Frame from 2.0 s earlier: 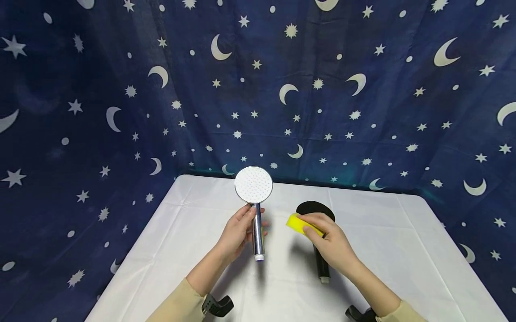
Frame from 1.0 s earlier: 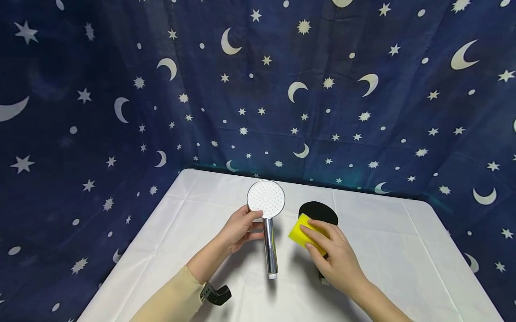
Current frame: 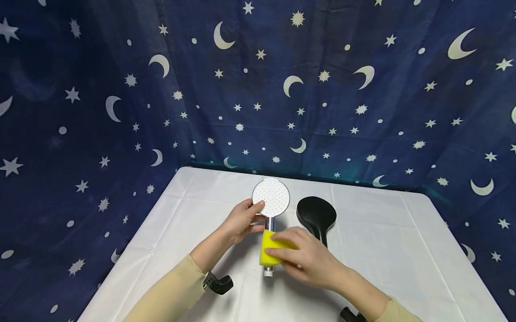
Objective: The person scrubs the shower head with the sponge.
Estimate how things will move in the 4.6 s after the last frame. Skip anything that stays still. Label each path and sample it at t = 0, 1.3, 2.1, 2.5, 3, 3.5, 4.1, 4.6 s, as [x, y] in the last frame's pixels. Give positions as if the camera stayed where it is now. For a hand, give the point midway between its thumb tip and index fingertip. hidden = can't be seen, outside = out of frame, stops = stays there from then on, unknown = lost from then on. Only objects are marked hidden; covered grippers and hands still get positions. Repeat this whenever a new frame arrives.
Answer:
chrome shower head: [270, 217] [264, 202] [266, 201] [262, 201] [261, 208] [258, 218] [269, 218] [265, 212]
yellow sponge: [275, 249] [278, 226] [279, 225] [284, 255] [297, 250] [302, 244] [286, 232] [276, 231]
left hand: [266, 203] [257, 193] [258, 191] [252, 189] [252, 194] [250, 194] [260, 199] [258, 191]
right hand: [274, 256] [282, 234] [283, 232] [290, 263] [302, 258] [307, 249] [288, 238] [278, 240]

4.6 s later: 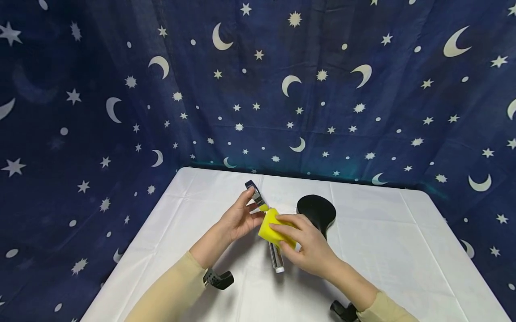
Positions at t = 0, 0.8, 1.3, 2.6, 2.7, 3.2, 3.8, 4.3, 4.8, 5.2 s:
yellow sponge: [276, 229] [272, 223] [273, 225] [268, 256] [267, 265] [273, 226] [270, 260] [270, 220] [268, 245] [266, 228]
right hand: [277, 237] [273, 230] [273, 233] [269, 263] [269, 272] [273, 236] [270, 268] [272, 228] [271, 249] [268, 235]

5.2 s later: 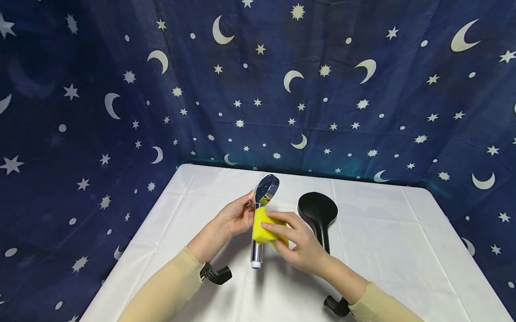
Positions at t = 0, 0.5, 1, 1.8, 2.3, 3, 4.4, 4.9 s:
chrome shower head: [261, 205] [249, 204] [241, 210] stops
yellow sponge: [268, 227] [267, 276] [294, 251] [330, 233] [333, 233] [341, 229] [361, 234] [369, 234]
left hand: [255, 194] [242, 191] [235, 192] [233, 194] [230, 196] [237, 176] [325, 239] [326, 237]
right hand: [270, 234] [271, 282] [297, 258] [330, 240] [334, 239] [346, 231] [366, 235] [373, 235]

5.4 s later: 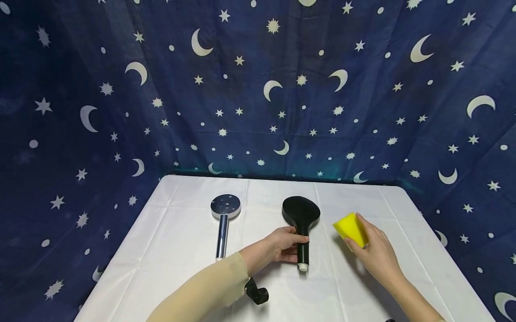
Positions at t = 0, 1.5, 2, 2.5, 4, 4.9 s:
black shower head: [302, 227] [300, 229] [295, 231] [291, 233] [290, 225] [283, 217]
yellow sponge: [351, 230] [317, 184] [294, 198] [291, 207] [314, 195] [308, 200]
left hand: [309, 238] [300, 245] [298, 244] [297, 241] [292, 237] [287, 230]
right hand: [355, 227] [320, 184] [295, 200] [290, 210] [313, 198] [308, 204]

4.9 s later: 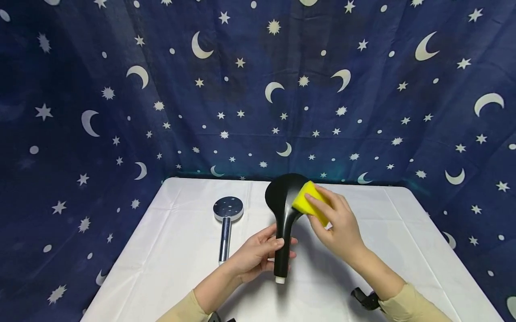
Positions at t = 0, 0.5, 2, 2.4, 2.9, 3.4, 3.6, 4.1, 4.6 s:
black shower head: [285, 221] [283, 221] [286, 220] [280, 231] [286, 221] [290, 218] [282, 223] [289, 221] [290, 200]
yellow sponge: [311, 202] [312, 194] [320, 183] [292, 209] [300, 193] [322, 183] [295, 204] [315, 175] [291, 221]
left hand: [289, 233] [285, 232] [279, 233] [281, 235] [281, 232] stops
right hand: [311, 207] [313, 197] [321, 180] [293, 218] [303, 200] [323, 183] [298, 211] [313, 180] [292, 225]

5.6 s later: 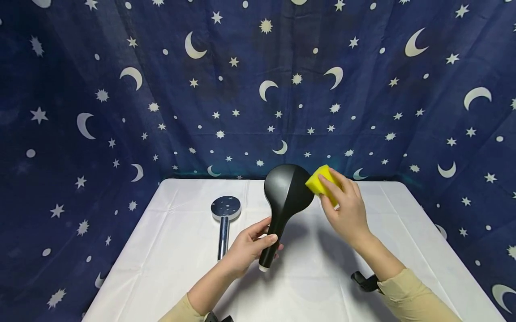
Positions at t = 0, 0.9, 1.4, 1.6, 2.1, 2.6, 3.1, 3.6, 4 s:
black shower head: [281, 210] [279, 212] [281, 216] [279, 217] [283, 224] [278, 223] [281, 222] [276, 226] [280, 221]
yellow sponge: [322, 183] [316, 184] [308, 193] [302, 204] [315, 180] [302, 187] [303, 176] [280, 208] [301, 177]
left hand: [278, 228] [278, 227] [285, 238] [282, 234] [281, 238] [282, 235] stops
right hand: [321, 190] [320, 186] [312, 201] [306, 213] [316, 180] [306, 195] [305, 181] [282, 215] [301, 185]

